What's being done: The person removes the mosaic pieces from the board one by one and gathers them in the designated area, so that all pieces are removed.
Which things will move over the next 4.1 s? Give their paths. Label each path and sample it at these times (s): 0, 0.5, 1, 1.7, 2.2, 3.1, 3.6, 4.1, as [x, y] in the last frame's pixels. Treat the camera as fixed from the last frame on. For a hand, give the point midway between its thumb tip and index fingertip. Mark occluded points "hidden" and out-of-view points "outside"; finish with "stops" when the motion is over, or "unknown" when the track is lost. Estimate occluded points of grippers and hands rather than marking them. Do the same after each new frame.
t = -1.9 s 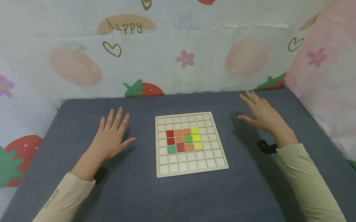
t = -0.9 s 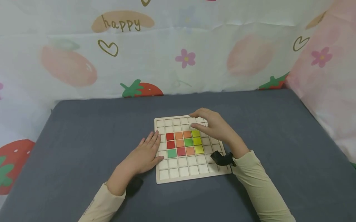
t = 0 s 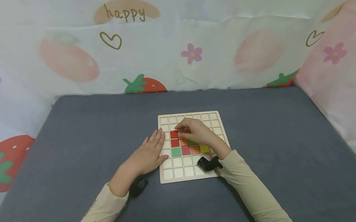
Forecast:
red square tile: [174, 134] [174, 134] [174, 134] [174, 134] [175, 133] [179, 129] [192, 127] [206, 124]
right hand: [175, 131] [173, 132] [173, 133] [173, 133] [173, 132] [178, 128] [191, 127] [204, 126]

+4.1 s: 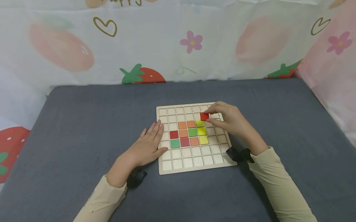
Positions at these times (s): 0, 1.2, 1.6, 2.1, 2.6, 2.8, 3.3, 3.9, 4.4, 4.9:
red square tile: [205, 117] [220, 114] [226, 113] [229, 115] stops
right hand: [203, 118] [217, 116] [222, 115] [226, 115] [226, 117] [226, 117] [226, 115] [226, 115] [225, 114] [221, 113]

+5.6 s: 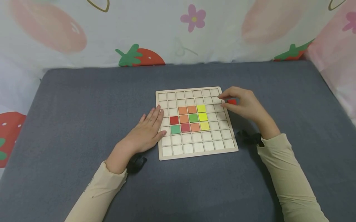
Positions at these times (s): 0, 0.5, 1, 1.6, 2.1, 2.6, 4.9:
right hand: [215, 103] [213, 105] [210, 106] [195, 108] [185, 108] [183, 108] [182, 110]

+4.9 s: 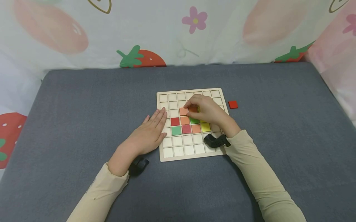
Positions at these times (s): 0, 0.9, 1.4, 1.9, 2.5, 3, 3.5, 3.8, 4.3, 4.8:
orange square tile: [184, 112] [186, 110] [191, 109] [197, 108] [203, 110] [210, 107] [213, 105] [216, 104] [221, 103] [225, 101]
right hand: [183, 112] [185, 110] [190, 109] [196, 108] [202, 109] [208, 107] [212, 106] [214, 105] [218, 103] [223, 102]

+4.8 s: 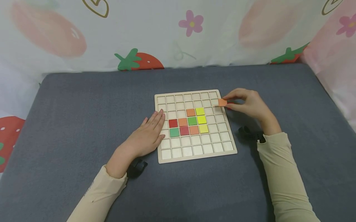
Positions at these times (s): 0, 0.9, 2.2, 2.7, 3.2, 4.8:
orange square tile: [222, 102] [236, 103] [240, 104] stops
right hand: [220, 103] [232, 104] [236, 104] [235, 104] [236, 104] [229, 100]

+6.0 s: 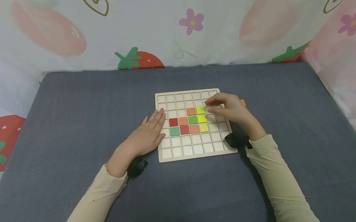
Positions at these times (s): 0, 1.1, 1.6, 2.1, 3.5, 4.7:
orange square tile: [191, 112] [191, 112] [191, 112] [192, 112] [191, 111] [202, 110]
right hand: [203, 107] [190, 110] [189, 112] [189, 112] [188, 112] [200, 110]

